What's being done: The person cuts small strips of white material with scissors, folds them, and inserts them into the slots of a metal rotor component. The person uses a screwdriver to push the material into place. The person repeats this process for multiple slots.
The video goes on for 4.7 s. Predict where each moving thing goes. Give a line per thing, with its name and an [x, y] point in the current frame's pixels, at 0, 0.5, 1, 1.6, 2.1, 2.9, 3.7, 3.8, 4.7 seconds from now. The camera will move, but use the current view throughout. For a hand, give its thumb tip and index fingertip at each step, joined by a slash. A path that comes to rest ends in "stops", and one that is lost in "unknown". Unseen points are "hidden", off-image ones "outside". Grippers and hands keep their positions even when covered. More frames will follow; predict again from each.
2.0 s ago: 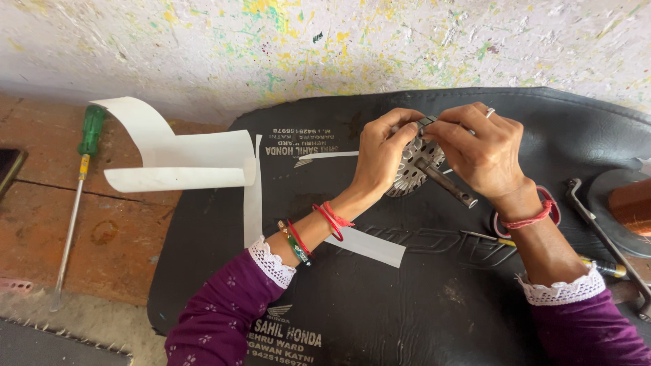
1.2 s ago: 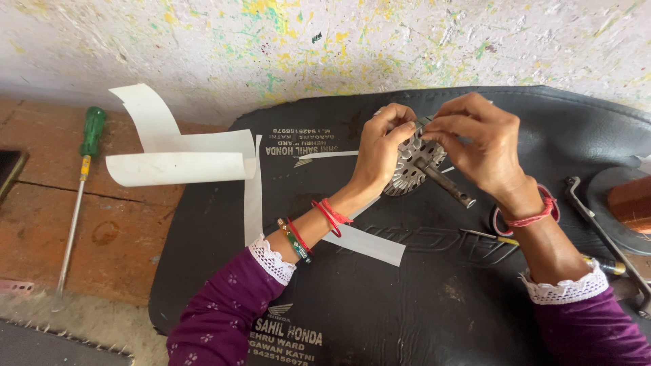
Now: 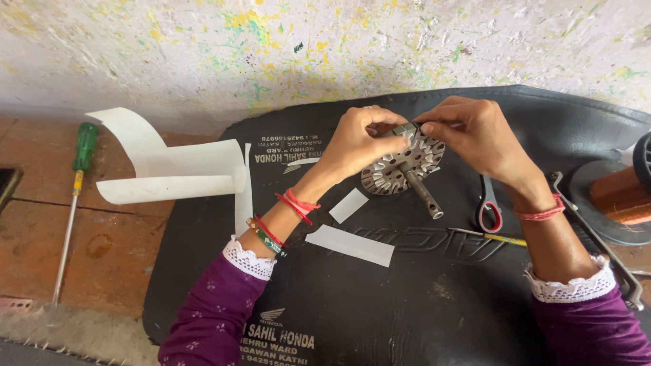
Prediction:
round slotted metal rotor with shaft: [403, 163] [404, 162] [403, 162] [403, 161] [403, 161] [401, 162] [406, 163] [408, 164] [378, 157]
left hand: [403, 145]/[404, 130] [409, 144]/[402, 130] [399, 146]/[403, 124] [400, 143]/[407, 124] [395, 143]/[404, 124] [401, 143]/[409, 125] [390, 130]/[388, 120] [401, 135]/[388, 133] [369, 132]/[386, 125]
right hand: [425, 129]/[419, 120] [427, 129]/[422, 113] [420, 136]/[421, 123] [429, 135]/[423, 130] [439, 139]/[419, 126] [423, 142]/[422, 134] [433, 145]/[435, 135] [428, 145]/[432, 137] [416, 140]/[415, 128]

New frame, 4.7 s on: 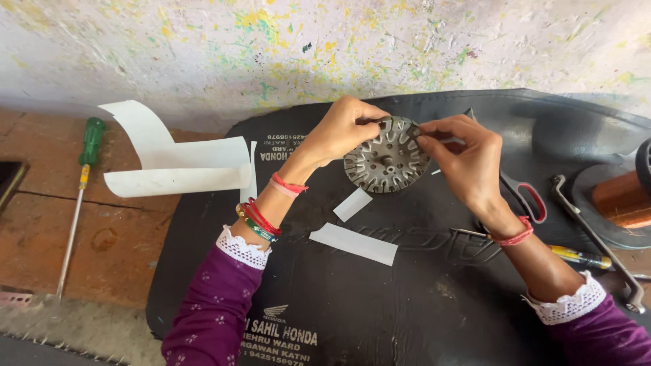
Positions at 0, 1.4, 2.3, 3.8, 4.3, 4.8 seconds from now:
yellow and black tester screwdriver: [549, 250] [549, 250] [534, 246] [472, 149] [508, 159] [484, 171]
left hand: [378, 130]/[394, 124] [399, 135]/[399, 120] [401, 132]/[392, 121] [395, 118]/[396, 119] stops
right hand: [424, 139]/[424, 127] [415, 136]/[418, 128] [496, 221]/[499, 225] [474, 135]/[473, 121] [462, 135]/[452, 131] [441, 140]/[436, 135]

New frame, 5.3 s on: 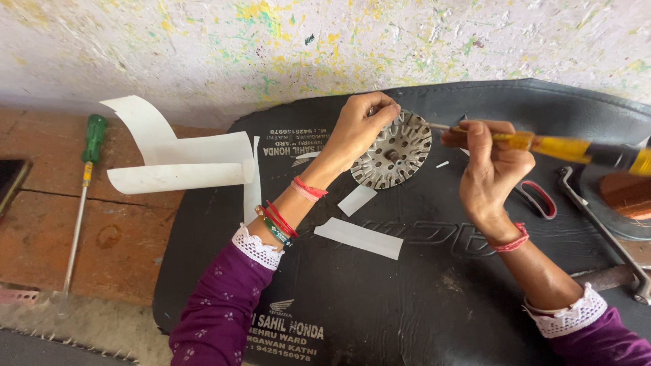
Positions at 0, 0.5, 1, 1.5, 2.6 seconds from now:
yellow and black tester screwdriver: [529, 142] [467, 190] [503, 161] [516, 122] [443, 121]
left hand: [396, 110]/[397, 115] [402, 113]/[402, 119] [407, 115]/[408, 116] [400, 113]/[401, 116] [416, 124]/[417, 127]
right hand: [477, 124]/[464, 124] [422, 146]/[425, 139] [461, 137]/[451, 132] [482, 124]/[462, 124] [423, 131]/[431, 131]

